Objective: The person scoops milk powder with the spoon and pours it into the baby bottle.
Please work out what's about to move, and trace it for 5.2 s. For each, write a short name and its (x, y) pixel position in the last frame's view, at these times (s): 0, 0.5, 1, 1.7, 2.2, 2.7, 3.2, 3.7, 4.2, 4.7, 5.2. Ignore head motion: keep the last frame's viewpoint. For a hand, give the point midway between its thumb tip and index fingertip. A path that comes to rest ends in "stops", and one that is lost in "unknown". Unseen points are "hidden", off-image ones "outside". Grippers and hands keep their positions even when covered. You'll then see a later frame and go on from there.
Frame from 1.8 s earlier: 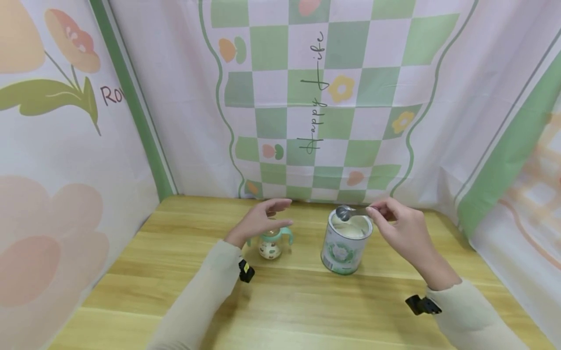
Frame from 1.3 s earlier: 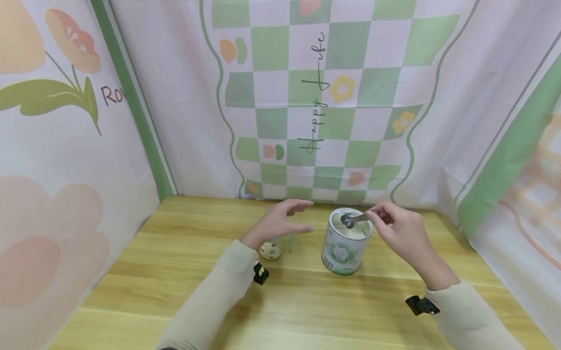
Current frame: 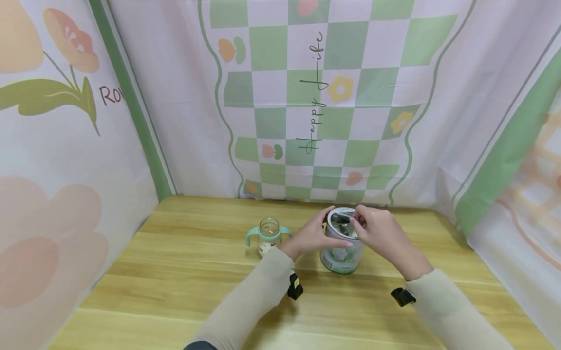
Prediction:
small metal spoon: (347, 224) (345, 225) (341, 227) (343, 227) (346, 224) (349, 225) (353, 222) (353, 222) (355, 221) (362, 224) (361, 222)
right hand: (365, 221) (360, 222) (353, 227) (355, 226) (361, 220) (368, 218) (377, 216) (379, 217) (384, 214) (393, 217) (392, 215)

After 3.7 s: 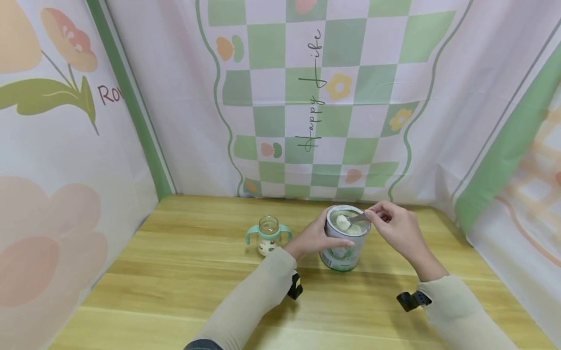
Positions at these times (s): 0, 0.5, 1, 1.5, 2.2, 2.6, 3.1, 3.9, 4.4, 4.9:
small metal spoon: (352, 220) (354, 219) (361, 222) (360, 220) (359, 212) (353, 209) (344, 207) (318, 208) (301, 207) (290, 208)
left hand: (360, 223) (359, 223) (358, 223) (357, 222) (354, 219) (347, 215) (338, 214) (308, 209) (291, 218) (286, 225)
right hand: (378, 214) (383, 212) (392, 215) (391, 212) (390, 205) (385, 202) (375, 199) (347, 200) (330, 200) (317, 202)

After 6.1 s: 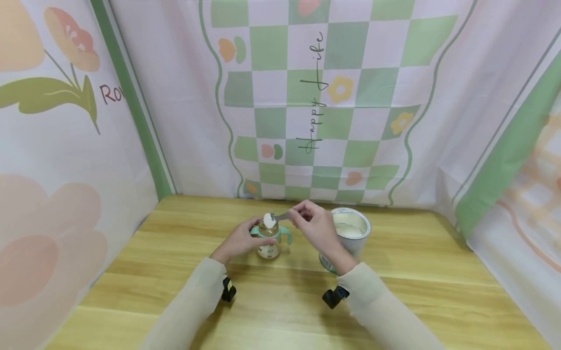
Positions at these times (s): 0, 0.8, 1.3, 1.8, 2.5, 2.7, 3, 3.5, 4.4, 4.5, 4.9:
small metal spoon: (278, 218) (274, 224) (275, 225) (274, 226) (274, 226) (274, 227) (273, 225) (276, 222) (287, 216) (289, 216) (302, 213)
right hand: (301, 213) (293, 222) (293, 227) (294, 232) (296, 238) (295, 238) (295, 233) (296, 223) (313, 212) (316, 212) (331, 209)

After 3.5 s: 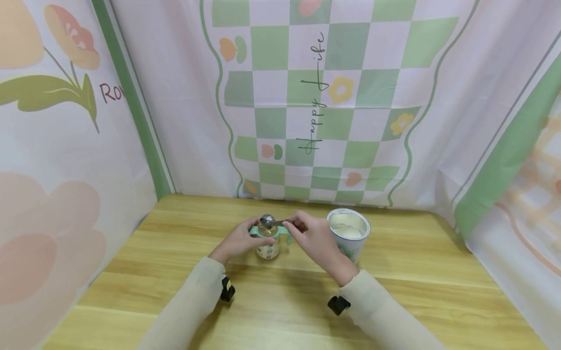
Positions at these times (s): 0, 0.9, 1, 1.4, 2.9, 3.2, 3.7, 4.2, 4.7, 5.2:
small metal spoon: (275, 223) (286, 216) (289, 217) (302, 214) (354, 215) (355, 220) (356, 226) (353, 228) (348, 225) (345, 224)
left hand: (281, 228) (283, 228) (283, 229) (284, 229) (312, 215) (326, 218) (344, 223) (353, 223) stops
right hand: (296, 224) (313, 213) (316, 212) (331, 210) (384, 212) (381, 217) (377, 221) (370, 223) (365, 223) (360, 223)

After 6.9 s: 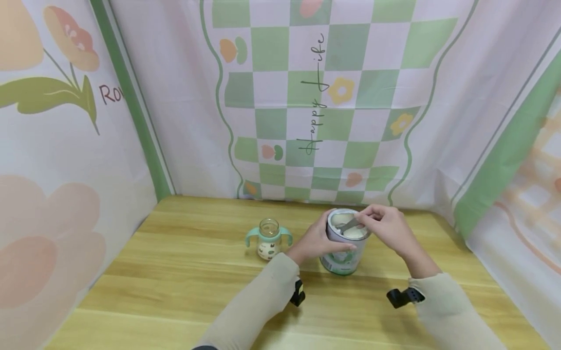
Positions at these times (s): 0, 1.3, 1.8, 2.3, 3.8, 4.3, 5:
small metal spoon: (349, 226) (352, 225) (354, 223) (357, 220) (347, 212) (336, 210) (311, 211)
left hand: (358, 226) (359, 226) (358, 226) (359, 225) (343, 218) (327, 210) (307, 213)
right hand: (368, 218) (379, 219) (385, 215) (387, 212) (378, 205) (367, 203) (342, 203)

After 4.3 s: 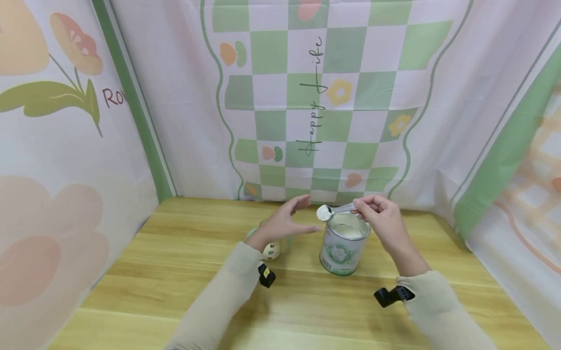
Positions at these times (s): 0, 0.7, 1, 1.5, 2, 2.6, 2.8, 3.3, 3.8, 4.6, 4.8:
small metal spoon: (335, 210) (310, 211) (300, 211) (290, 213) (282, 216) (277, 220) (277, 221) (275, 225) stops
left hand: (326, 211) (306, 213) (296, 219) (286, 226) stops
right hand: (365, 203) (340, 204) (330, 204) (318, 208) (309, 210) (302, 215) (300, 217) (295, 225) (294, 233) (298, 240) (297, 239)

